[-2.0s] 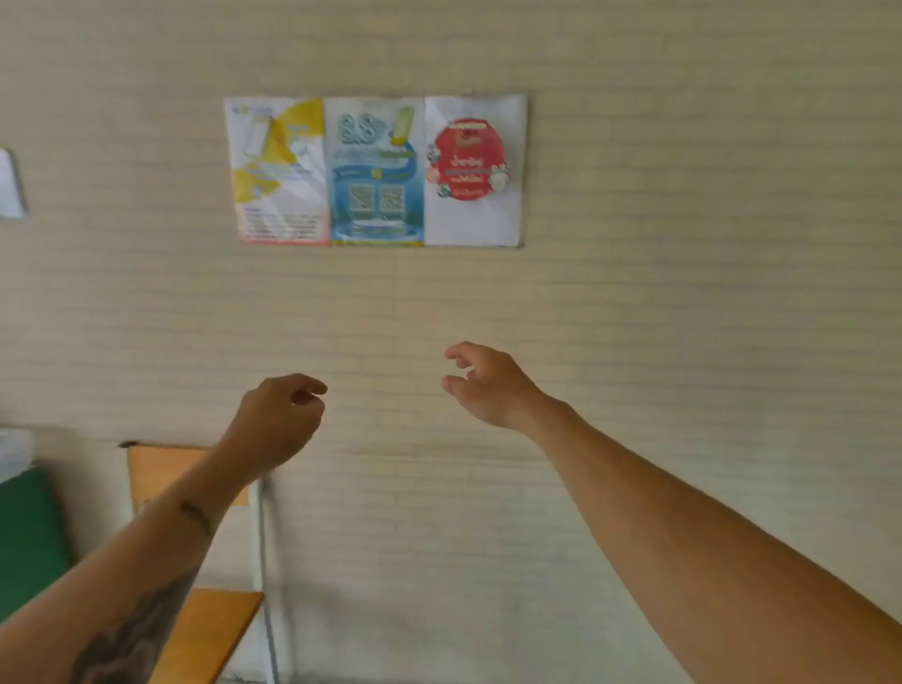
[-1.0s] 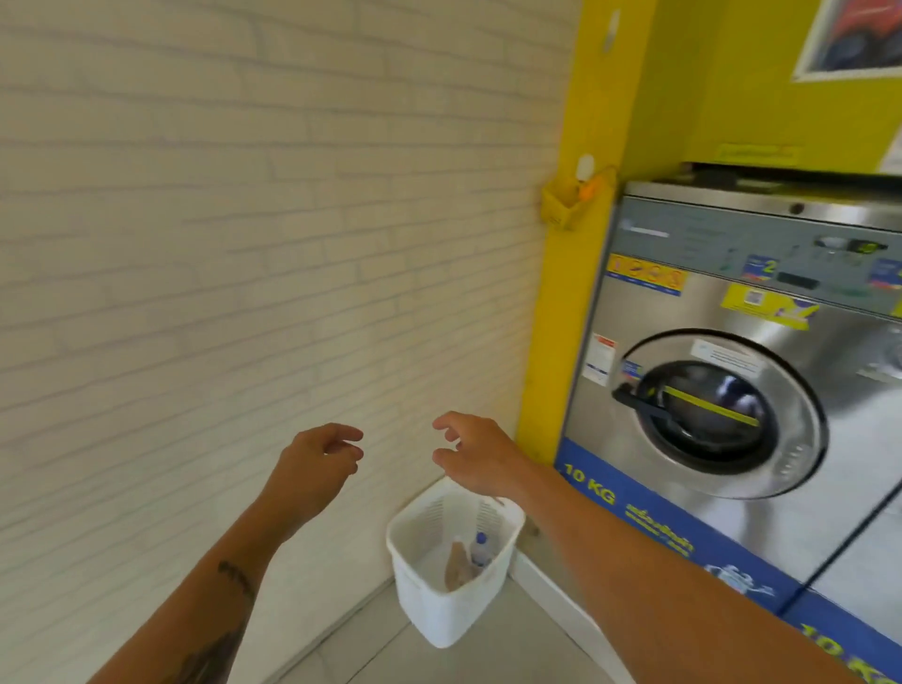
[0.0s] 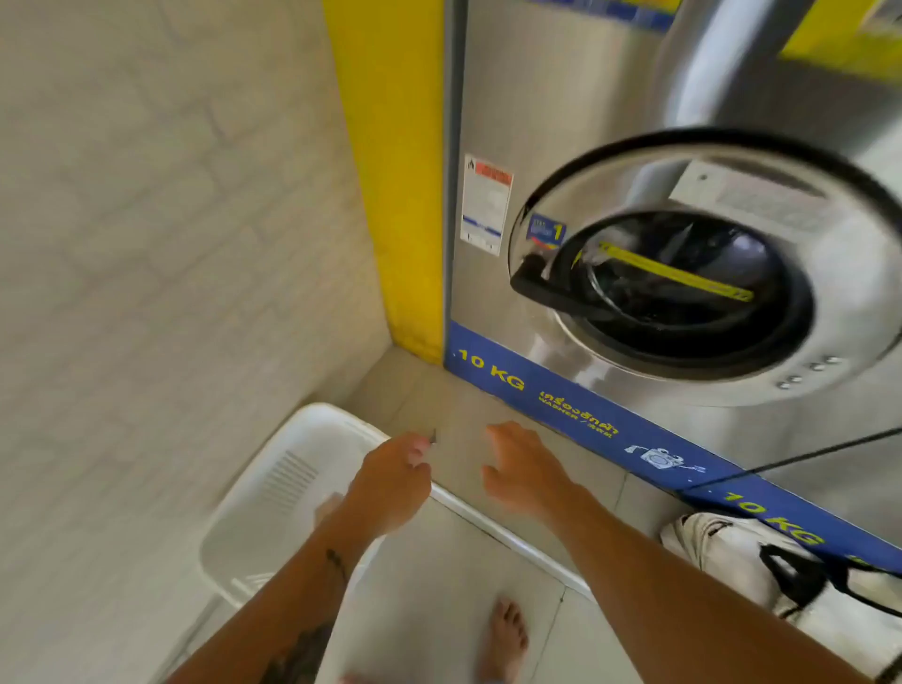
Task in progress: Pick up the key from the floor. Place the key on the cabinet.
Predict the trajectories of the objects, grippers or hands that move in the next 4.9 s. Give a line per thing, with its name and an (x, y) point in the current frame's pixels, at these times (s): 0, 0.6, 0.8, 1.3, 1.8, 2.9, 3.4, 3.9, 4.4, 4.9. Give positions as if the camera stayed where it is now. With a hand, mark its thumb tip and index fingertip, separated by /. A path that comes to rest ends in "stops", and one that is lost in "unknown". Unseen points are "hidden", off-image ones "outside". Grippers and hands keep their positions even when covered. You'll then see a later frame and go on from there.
small metal keys on a ring: (431, 439) (431, 439) (431, 439) hidden hidden outside hidden hidden hidden hidden
left hand: (421, 461)/(431, 441) (450, 467)/(438, 434) (445, 463)/(436, 428) (434, 464)/(438, 443) (438, 451)/(444, 438) outside unknown
right hand: (486, 465)/(492, 426) (475, 457)/(477, 429) (474, 461)/(478, 432) (471, 464)/(478, 434) (475, 442)/(479, 421) outside/(117, 549) unknown

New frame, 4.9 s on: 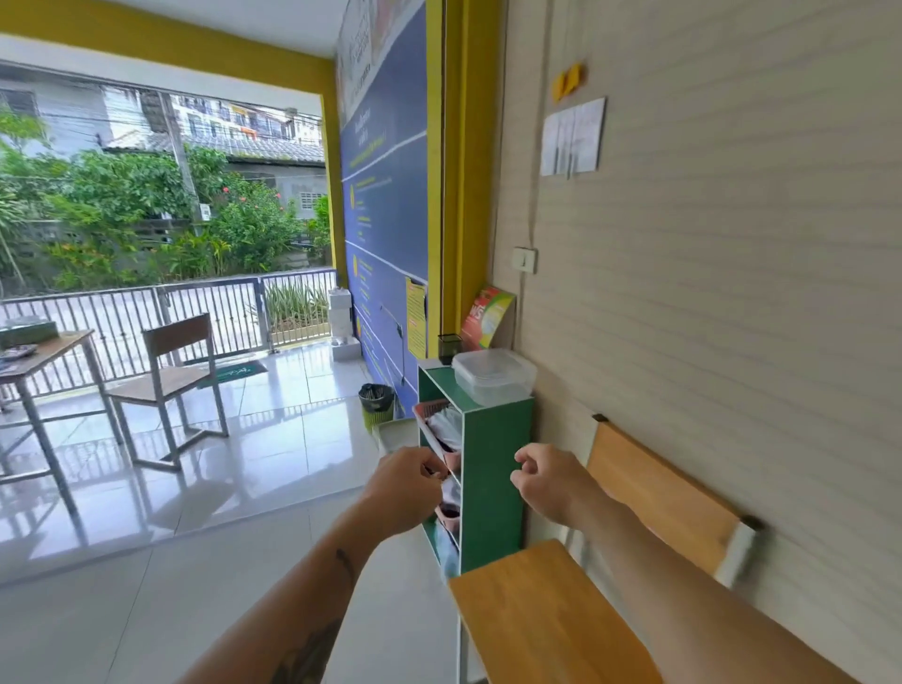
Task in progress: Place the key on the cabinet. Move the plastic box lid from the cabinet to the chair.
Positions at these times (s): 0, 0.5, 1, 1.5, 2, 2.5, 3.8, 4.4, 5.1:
small metal keys on a ring: (434, 472) (393, 375) (428, 346) (441, 353) (456, 374) hidden hidden hidden (449, 375)
left hand: (423, 473)/(444, 468) (388, 377)/(402, 374) (423, 341)/(433, 340) (435, 348)/(441, 351) (446, 368)/(455, 371) (450, 363)/(457, 362) (454, 369)/(458, 367) (465, 342)/(472, 342) (474, 342)/(483, 335)
right hand: (512, 468)/(512, 453) (443, 379)/(448, 379) (451, 350)/(459, 344) (454, 354)/(467, 349) (453, 362)/(470, 351) (450, 365)/(472, 353) (455, 349)/(467, 349) (478, 351)/(498, 346) (498, 351)/(517, 351)

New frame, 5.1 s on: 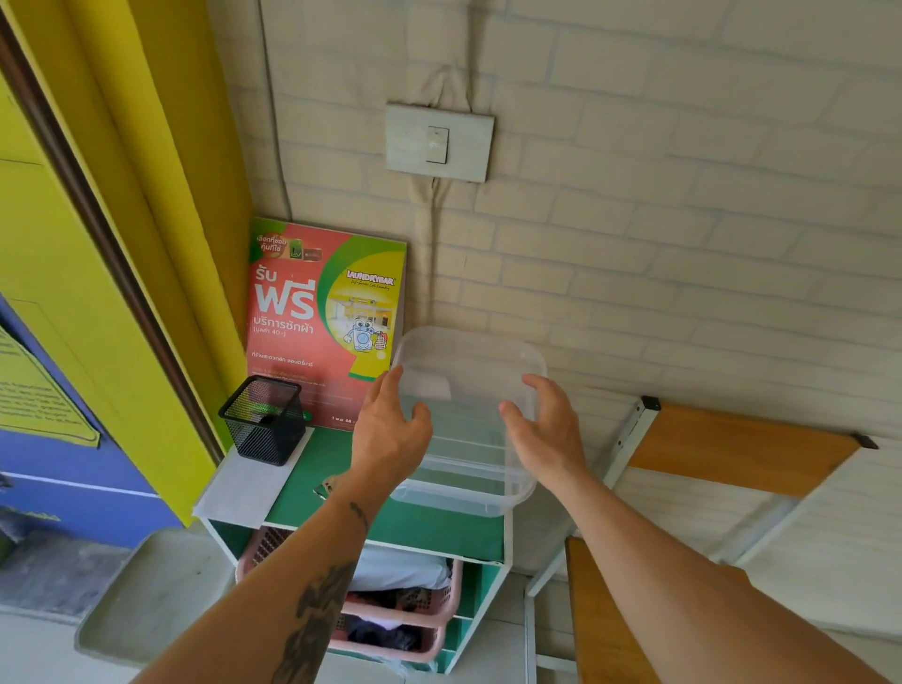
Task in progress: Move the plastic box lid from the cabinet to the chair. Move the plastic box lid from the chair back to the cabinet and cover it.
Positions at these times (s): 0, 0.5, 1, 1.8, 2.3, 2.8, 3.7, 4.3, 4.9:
small metal keys on a ring: (326, 488) (326, 488) (326, 488) (326, 488) (326, 488) (326, 488) (341, 470) (350, 459) (429, 404)
clear plastic box lid: (465, 409) (569, 438) (707, 574) (647, 637) stops
left hand: (421, 405)/(402, 368) (537, 452)/(513, 400) (715, 586)/(676, 527) (632, 645)/(616, 600) (643, 618)/(637, 588) (615, 553)/(632, 539) (348, 472)/(356, 441) (333, 468)/(354, 452) (422, 407)/(440, 402)
right hand: (505, 400)/(522, 375) (627, 453)/(645, 419) (777, 597)/(784, 560) (680, 660)/(690, 626) (711, 640)/(710, 608) (703, 545)/(687, 504) (515, 435)/(530, 402) (503, 448)/(520, 409) (497, 451)/(522, 409)

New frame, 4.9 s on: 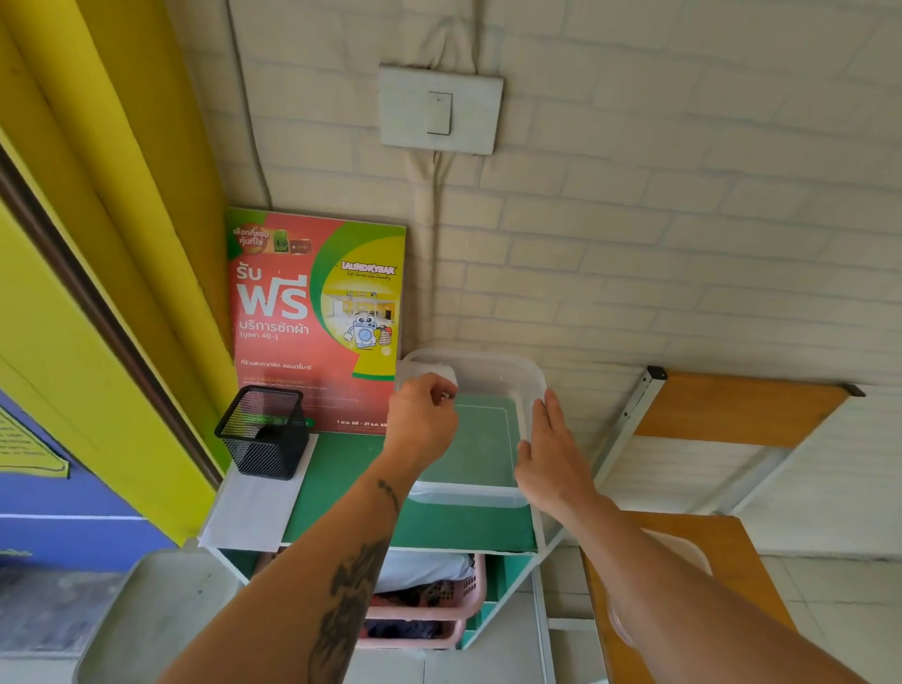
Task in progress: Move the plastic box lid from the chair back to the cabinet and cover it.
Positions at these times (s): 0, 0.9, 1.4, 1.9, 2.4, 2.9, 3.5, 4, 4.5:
small metal keys on a ring: (443, 398) (455, 433) (462, 452) stops
clear plastic box lid: (660, 585) (660, 585) (660, 585) (660, 585) (653, 588) (699, 578) (694, 446) (526, 405) (476, 409)
left hand: (438, 403)/(456, 396) (508, 408)/(532, 401) (693, 523)/(714, 515) (675, 606)/(664, 574) (646, 620)/(631, 574) (698, 603)/(677, 553) (713, 485)/(686, 422) (493, 432)/(470, 386) (424, 439)/(417, 393)
right hand: (519, 440)/(539, 394) (578, 438)/(590, 398) (770, 551)/(759, 515) (754, 620)/(739, 603) (707, 619)/(709, 594) (774, 601)/(770, 575) (802, 479)/(793, 437) (606, 434)/(614, 391) (536, 445)/(538, 408)

